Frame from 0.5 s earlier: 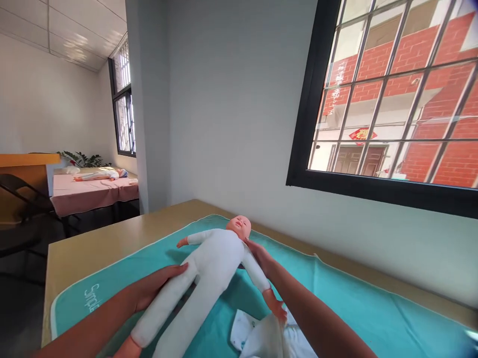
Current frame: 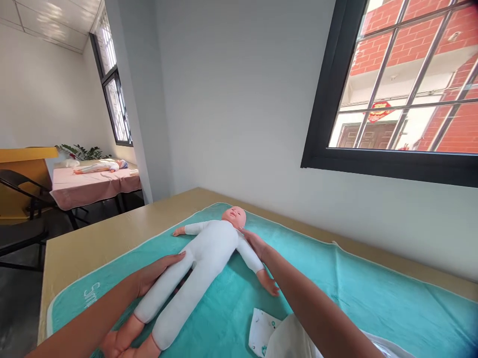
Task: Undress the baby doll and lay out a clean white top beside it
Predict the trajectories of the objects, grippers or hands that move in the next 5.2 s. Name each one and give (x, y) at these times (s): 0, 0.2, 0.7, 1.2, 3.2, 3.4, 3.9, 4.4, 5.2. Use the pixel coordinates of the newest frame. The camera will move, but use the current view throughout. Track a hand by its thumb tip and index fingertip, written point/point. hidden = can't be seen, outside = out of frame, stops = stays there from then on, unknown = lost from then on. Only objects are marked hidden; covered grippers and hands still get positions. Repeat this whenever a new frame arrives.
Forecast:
green-patterned baby top: (291, 340) (291, 340) outside outside hidden hidden hidden hidden hidden

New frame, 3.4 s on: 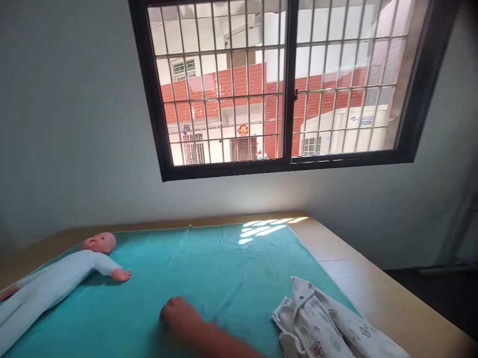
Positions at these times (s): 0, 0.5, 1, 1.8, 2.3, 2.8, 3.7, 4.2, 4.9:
white baby top with grey print: (329, 326) (319, 333) (315, 292) (157, 255) (96, 287) (53, 273) (185, 278) (178, 288) (176, 288)
right hand: (153, 340)/(150, 339) outside/(308, 322) (319, 190)/(306, 203) (262, 196)/(275, 207) (134, 241)/(151, 239) (131, 213)/(156, 215) (222, 248)/(223, 246) (237, 259)/(242, 266) (212, 356)/(207, 313)

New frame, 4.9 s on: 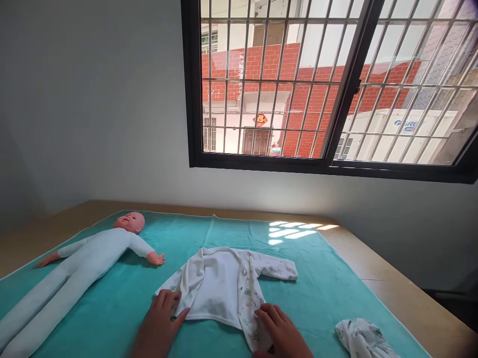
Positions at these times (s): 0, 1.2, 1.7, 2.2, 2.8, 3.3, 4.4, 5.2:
white baby top with grey print: (220, 286) (220, 297) (221, 295) (221, 295) (223, 292) (218, 292) stops
left hand: (185, 303)/(180, 299) (155, 294)/(146, 325) (161, 291)/(157, 294) (154, 248)/(161, 247) (225, 269)/(221, 257) (224, 270)/(224, 257) (212, 280)/(215, 266) (208, 282)/(214, 270)
right hand: outside/(251, 316) (295, 327)/(297, 335) (285, 314)/(292, 328) (286, 314)/(292, 327) (287, 314)/(292, 328) (240, 290)/(231, 273) (220, 267)/(226, 254) (212, 300)/(217, 277)

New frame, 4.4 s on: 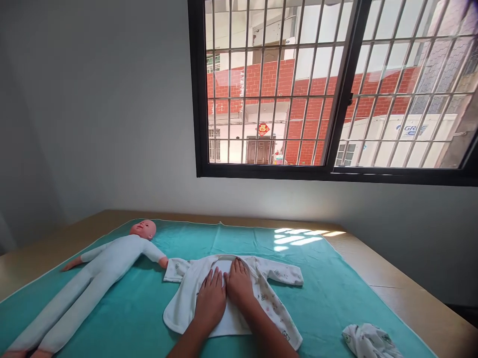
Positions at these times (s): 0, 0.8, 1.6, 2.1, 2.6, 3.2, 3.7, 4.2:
left hand: (220, 286)/(223, 273) (217, 288)/(222, 276) (218, 292)/(226, 282) (201, 286)/(208, 280) (197, 288)/(197, 291) (200, 289)/(201, 293) (223, 295)/(224, 282) (223, 298)/(223, 280)
right hand: (228, 273)/(233, 261) (221, 305)/(225, 282) (223, 302)/(222, 283) (230, 297)/(223, 293) outside (234, 351)/(230, 311) (229, 346)/(225, 312) (225, 297)/(232, 278)

